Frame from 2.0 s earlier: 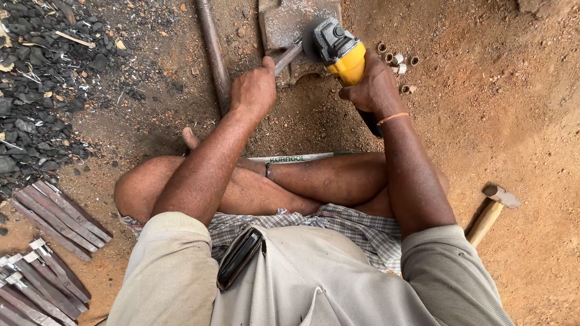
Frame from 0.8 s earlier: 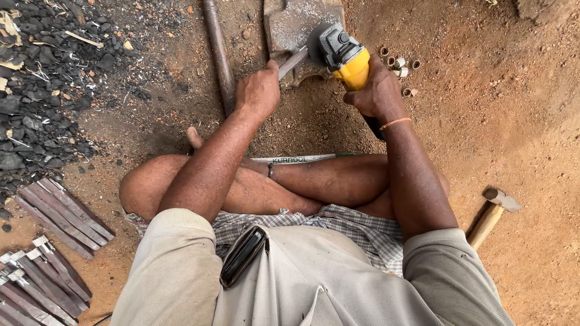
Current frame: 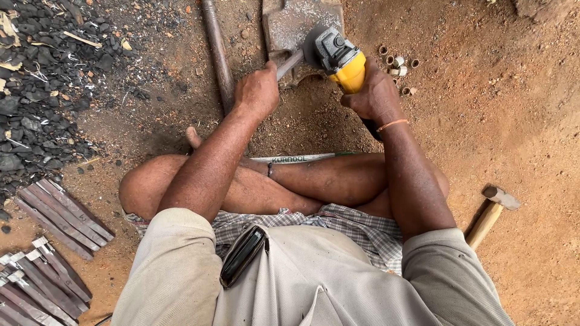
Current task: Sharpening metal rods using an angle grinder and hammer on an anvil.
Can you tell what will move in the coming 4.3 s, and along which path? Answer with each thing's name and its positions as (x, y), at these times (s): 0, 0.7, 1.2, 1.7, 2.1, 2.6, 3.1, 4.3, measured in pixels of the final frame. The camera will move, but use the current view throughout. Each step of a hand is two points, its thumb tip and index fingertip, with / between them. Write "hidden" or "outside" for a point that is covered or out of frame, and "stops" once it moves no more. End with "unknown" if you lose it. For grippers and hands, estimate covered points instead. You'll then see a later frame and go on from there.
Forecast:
left hand: (269, 84)/(267, 69) (270, 88)/(268, 74) (270, 92)/(266, 73) (270, 92)/(266, 75) (270, 94)/(267, 72) (270, 95)/(266, 75) (272, 96)/(267, 76) (272, 88)/(272, 76)

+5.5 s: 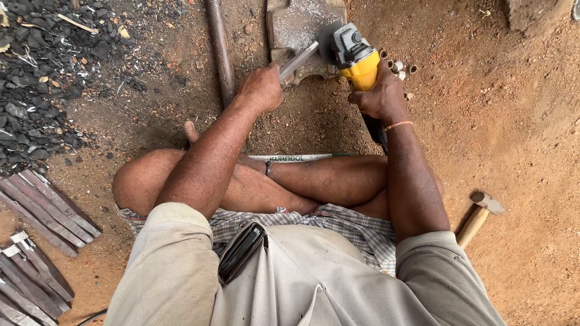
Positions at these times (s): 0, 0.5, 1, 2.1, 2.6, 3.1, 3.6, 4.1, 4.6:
yellow angle grinder: (361, 68) (370, 58) (373, 63) (398, 44) (404, 51) (361, 61) (357, 63) (365, 61) (364, 63)
flat metal rod: (294, 64) (299, 54) (313, 54) (297, 59) (296, 57) (297, 58) (296, 59) (285, 58) (288, 60)
left hand: (274, 94)/(272, 72) (284, 72)/(284, 79) (300, 67)/(299, 67) (288, 82)/(274, 65) (281, 80)/(276, 70) (283, 81)/(280, 62) (284, 85)/(280, 72) (277, 78)/(268, 69) (282, 79)/(276, 68)
right hand: (349, 102)/(369, 62) (354, 86)/(368, 68) (374, 85)/(382, 70) (380, 74)/(408, 40) (384, 73)/(407, 38) (357, 93)/(377, 55) (350, 92)/(373, 53) (364, 92)/(376, 63) (359, 95)/(374, 63)

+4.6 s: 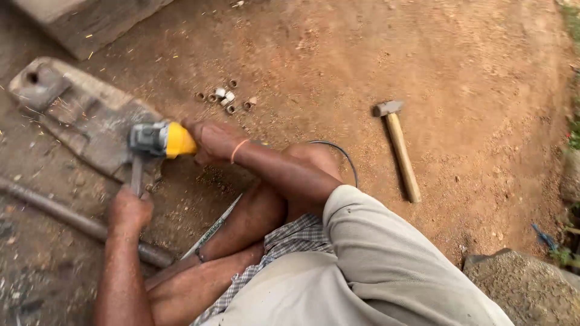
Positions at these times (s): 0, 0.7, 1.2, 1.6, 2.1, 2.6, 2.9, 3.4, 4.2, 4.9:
yellow angle grinder: (176, 139) (179, 130) (180, 131) (178, 130) (176, 130) (180, 132) (183, 116) (181, 133) (178, 129) (181, 125)
left hand: (146, 194)/(135, 190) (143, 200)/(133, 189) (145, 197)/(133, 186) (141, 196)/(130, 186) (135, 189)/(129, 188) (132, 189)/(125, 187) (135, 193)/(125, 185) (144, 199)/(126, 183) stops
right hand: (198, 161)/(184, 130) (199, 155)/(186, 117) (202, 152)/(188, 117) (198, 154)/(185, 115) (200, 153)/(184, 114) (199, 152)/(186, 116) (200, 143)/(192, 109) (203, 153)/(192, 120) (199, 151)/(185, 114) (201, 150)/(189, 116)

